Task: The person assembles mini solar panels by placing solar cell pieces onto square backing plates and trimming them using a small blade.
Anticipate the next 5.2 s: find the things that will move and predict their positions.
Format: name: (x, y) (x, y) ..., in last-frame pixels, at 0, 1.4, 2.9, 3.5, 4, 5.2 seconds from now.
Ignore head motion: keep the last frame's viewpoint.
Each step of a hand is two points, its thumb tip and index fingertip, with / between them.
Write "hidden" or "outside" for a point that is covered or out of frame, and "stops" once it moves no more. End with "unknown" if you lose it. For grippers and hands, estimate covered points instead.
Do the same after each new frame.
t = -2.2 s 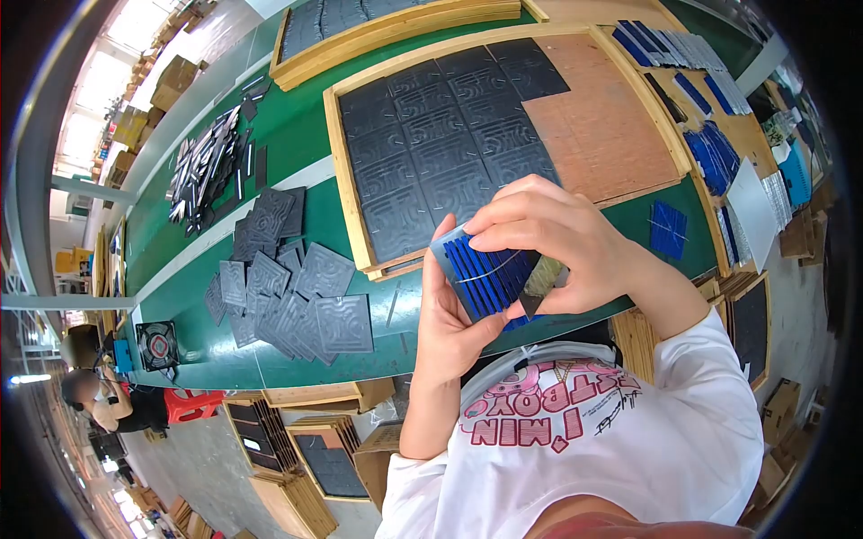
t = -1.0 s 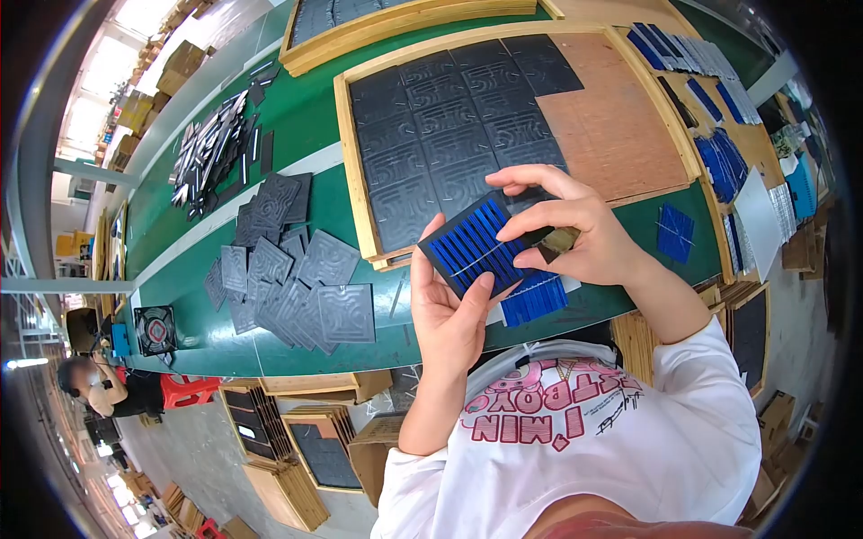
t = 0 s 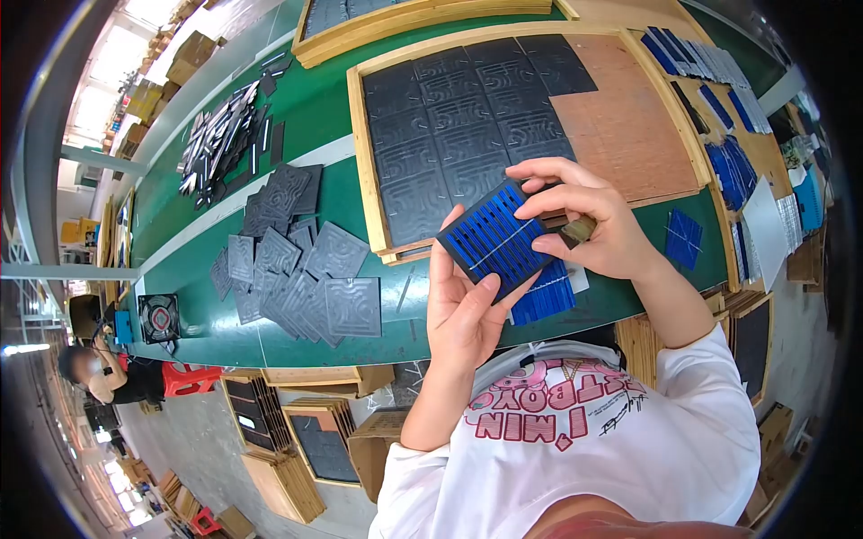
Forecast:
small blade with taped handle: (577, 232) (590, 198) hidden (605, 103) (603, 103) hidden
black square backing plate: (496, 241) (513, 232) (545, 237) (579, 99) stops
blue solar cell strip set: (498, 243) (515, 235) (547, 238) hidden hidden hidden
left hand: (497, 277)/(456, 210) (504, 267)/(460, 210) (498, 275)/(509, 251) outside outside (375, 321)/(312, 300)
right hand: (536, 250)/(521, 215) (551, 219)/(539, 179) (569, 312)/(517, 168) (594, 131)/(569, 58) (588, 129)/(567, 54) outside

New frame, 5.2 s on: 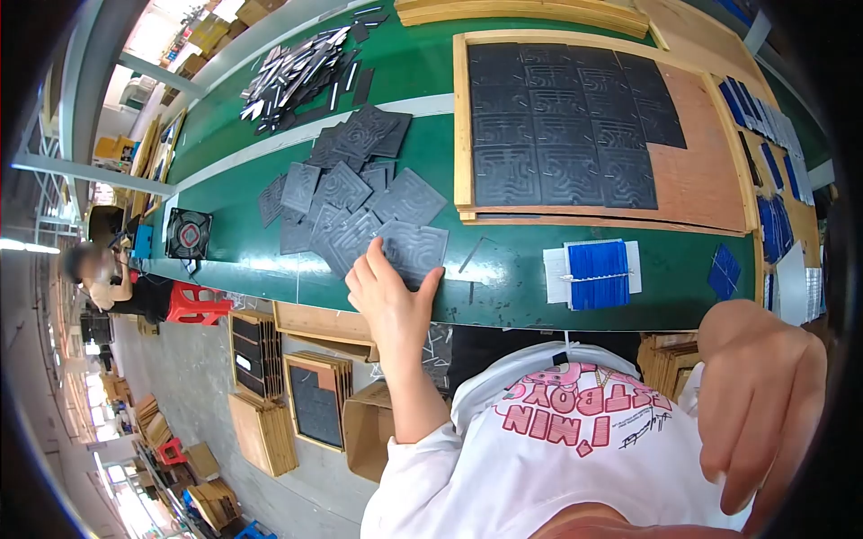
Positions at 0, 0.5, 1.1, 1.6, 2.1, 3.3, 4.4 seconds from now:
small blade with taped handle: hidden hidden hidden hidden (591, 383) (648, 292) (628, 272)
black square backing plate: (414, 253) (480, 285) (579, 279) (591, 288) (535, 238) (531, 234) (575, 247)
blue solar cell strip set: (597, 275) (597, 275) (597, 275) (597, 275) (597, 275) (608, 273) (582, 250)
left hand: (434, 276)/(378, 239) (491, 289)/(475, 276) (527, 247)/(605, 254) (549, 251)/(612, 265) (482, 219)/(524, 183) (552, 282)/(514, 189) (586, 294)/(557, 193)
right hand: (764, 481)/(735, 528) (665, 396)/(665, 361) (593, 291)/(613, 258) (599, 281)/(616, 252) (587, 359)/(578, 353) (623, 303)/(623, 245) (612, 279)/(600, 218)

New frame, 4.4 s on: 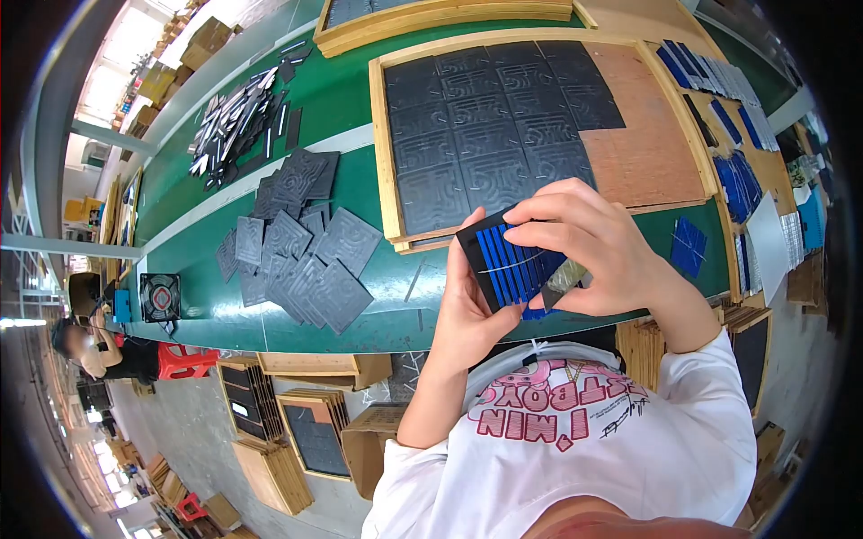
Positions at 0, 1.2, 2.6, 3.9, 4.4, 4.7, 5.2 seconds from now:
small blade with taped handle: (561, 282) (567, 280) (582, 244) (576, 238) (594, 208) (604, 195) (625, 168)
black square backing plate: (510, 260) (513, 265) (505, 244) (518, 237) (521, 237) (527, 224) (544, 251)
blue solar cell strip set: (515, 263) (517, 266) (505, 246) (517, 240) (519, 240) (526, 227) (546, 251)
left hand: (525, 308)/(479, 211) (540, 314)/(487, 212) (512, 272)/(472, 213) (503, 264)/(484, 211) (504, 261)/(483, 208) (495, 267)/(472, 250) (499, 275)/(504, 270)
right hand: (550, 288)/(515, 235) (550, 294)/(524, 239) (545, 265)/(534, 232) (536, 257)/(533, 176) (558, 222)/(548, 189) (566, 208)/(557, 175) (561, 316)/(526, 181)

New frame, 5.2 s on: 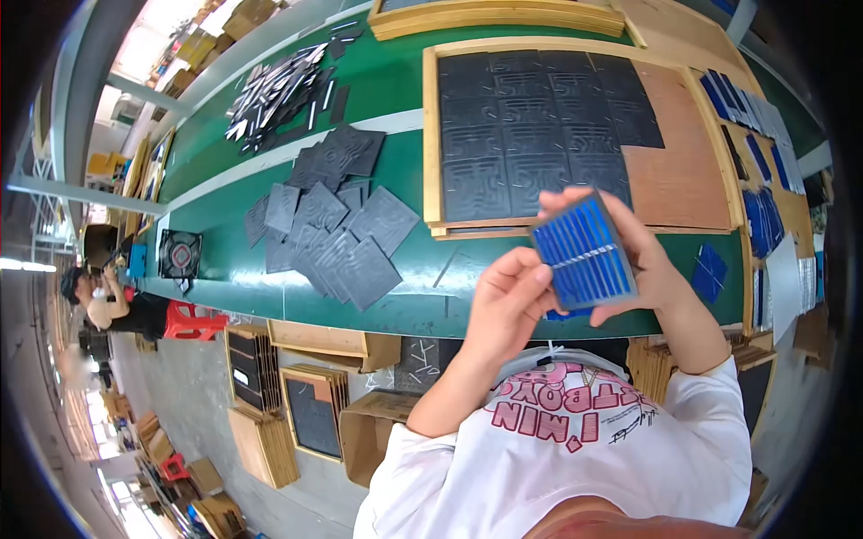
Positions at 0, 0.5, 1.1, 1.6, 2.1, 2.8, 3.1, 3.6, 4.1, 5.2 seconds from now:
small blade with taped handle: (662, 186) (677, 170) (667, 181) (630, 297) (616, 322) (597, 352) (589, 364) (610, 303) (610, 305) (612, 283)
black square backing plate: (583, 252) (653, 155) stops
black square backing plate: (365, 274) (371, 275) (408, 279) (571, 286) (572, 284) (552, 274) (505, 252) (496, 252) (493, 249) (552, 260)
blue solar cell strip set: (568, 314) (568, 314) (568, 314) (568, 314) (568, 314) (568, 314) (568, 314) (577, 286) (576, 286) (562, 262)
left hand: (536, 270)/(541, 266) (380, 305)/(345, 251) (430, 306)/(372, 251) (570, 332)/(562, 244) (533, 264)/(593, 267) (524, 250)/(558, 213) (463, 244)/(489, 196) (511, 306)/(471, 203) (514, 296)/(468, 204) (558, 305)/(524, 205)
right hand: (591, 317)/(575, 183) (665, 191)/(657, 117) (646, 196)/(639, 133) (591, 291)/(594, 275) (571, 260)/(592, 229) (559, 328)/(573, 304) (568, 351)/(561, 335) (589, 312)/(578, 264) (589, 312)/(580, 266) (573, 297)/(575, 230)

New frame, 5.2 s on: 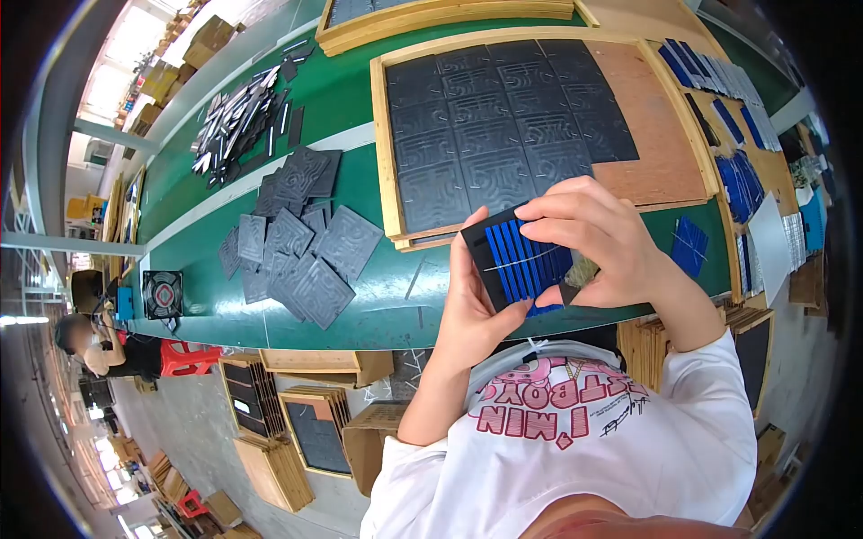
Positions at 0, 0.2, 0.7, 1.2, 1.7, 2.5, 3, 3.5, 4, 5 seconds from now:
small blade with taped handle: (577, 278) (577, 276) (579, 275) (583, 272) (582, 272) (583, 269) (603, 242) (597, 240) (590, 238) (607, 209)
black square backing plate: (515, 260) (515, 259) (518, 262) (519, 263) (519, 263) (526, 256) (520, 244) (519, 242) (520, 241) (528, 233)
blue solar cell strip set: (523, 261) (522, 260) (534, 257) (538, 255) (538, 254) (532, 252) (529, 238) (529, 235) (533, 233) (539, 229)
left hand: (527, 304)/(479, 208) (526, 304)/(482, 207) (540, 308)/(490, 207) (550, 309)/(495, 206) (551, 306)/(493, 205) (512, 273)/(493, 208) (502, 266)/(481, 205) (501, 265)/(480, 206) (509, 265)/(482, 205) (498, 266)/(490, 258)
right hand: (540, 296)/(528, 229) (540, 294)/(528, 229) (543, 296)/(528, 225) (549, 290)/(532, 223) (552, 286)/(533, 222) (560, 279)/(528, 218) (558, 264)/(552, 226) (555, 255)/(549, 225) (544, 254)/(540, 193) (569, 218)/(562, 175)

